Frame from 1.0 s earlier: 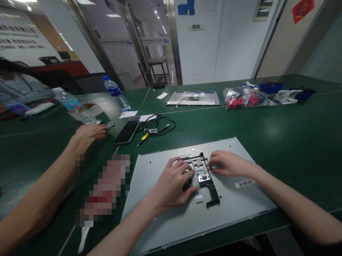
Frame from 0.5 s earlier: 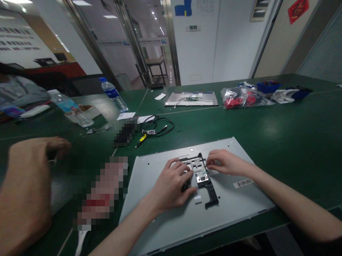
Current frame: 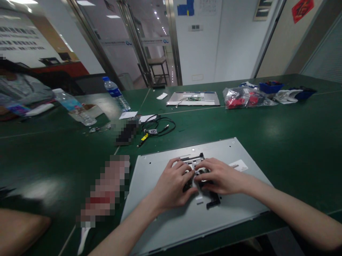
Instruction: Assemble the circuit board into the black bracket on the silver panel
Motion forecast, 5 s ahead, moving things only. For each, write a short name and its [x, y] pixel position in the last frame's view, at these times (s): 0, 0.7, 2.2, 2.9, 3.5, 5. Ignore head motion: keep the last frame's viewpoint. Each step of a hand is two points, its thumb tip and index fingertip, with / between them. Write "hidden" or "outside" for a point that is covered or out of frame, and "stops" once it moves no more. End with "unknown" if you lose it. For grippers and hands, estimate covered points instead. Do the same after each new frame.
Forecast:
right hand: [205, 188]/[198, 183] [204, 189]/[195, 177] [201, 190]/[192, 180] [202, 184]/[195, 174] [204, 187]/[196, 174] [205, 184]/[200, 177]

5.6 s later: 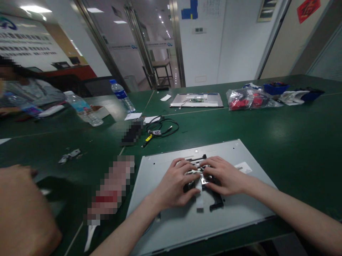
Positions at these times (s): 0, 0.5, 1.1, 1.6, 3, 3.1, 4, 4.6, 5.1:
right hand: [208, 186]/[204, 179] [208, 186]/[204, 179] [208, 185]/[205, 180] [208, 186]/[205, 179] [208, 185]/[205, 179] [208, 185]/[205, 180] [208, 186]/[205, 180] [207, 190]/[201, 183] [206, 192]/[200, 186]

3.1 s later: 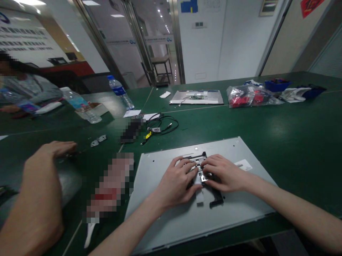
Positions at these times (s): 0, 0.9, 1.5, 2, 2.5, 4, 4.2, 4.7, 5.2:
right hand: [208, 182]/[205, 177] [208, 183]/[204, 177] [207, 187]/[200, 180] [206, 189]/[200, 183] [205, 188]/[201, 184] [207, 183]/[199, 172] [207, 184]/[199, 173] [208, 188]/[200, 180] [203, 194]/[195, 183]

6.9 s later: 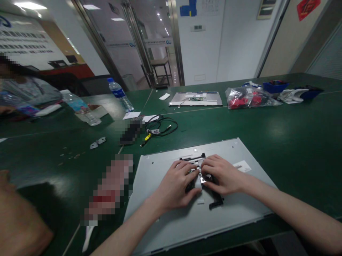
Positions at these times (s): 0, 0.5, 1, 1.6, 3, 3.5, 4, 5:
right hand: [207, 185]/[203, 177] [207, 184]/[203, 178] [206, 184]/[203, 178] [206, 184]/[203, 178] [207, 187]/[200, 178] [205, 190]/[198, 184] [205, 191]/[199, 188] [207, 197]/[206, 196]

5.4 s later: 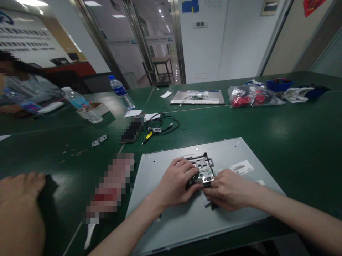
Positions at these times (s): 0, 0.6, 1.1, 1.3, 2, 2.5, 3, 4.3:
left hand: [200, 186]/[201, 174] [199, 181]/[197, 180] [203, 188]/[200, 182] stops
right hand: [211, 197]/[212, 196] [211, 198]/[213, 197] [209, 197]/[205, 194] [209, 197]/[204, 194] [210, 198]/[210, 196] [209, 196]/[211, 195] [206, 204]/[212, 197] [206, 198]/[207, 194]

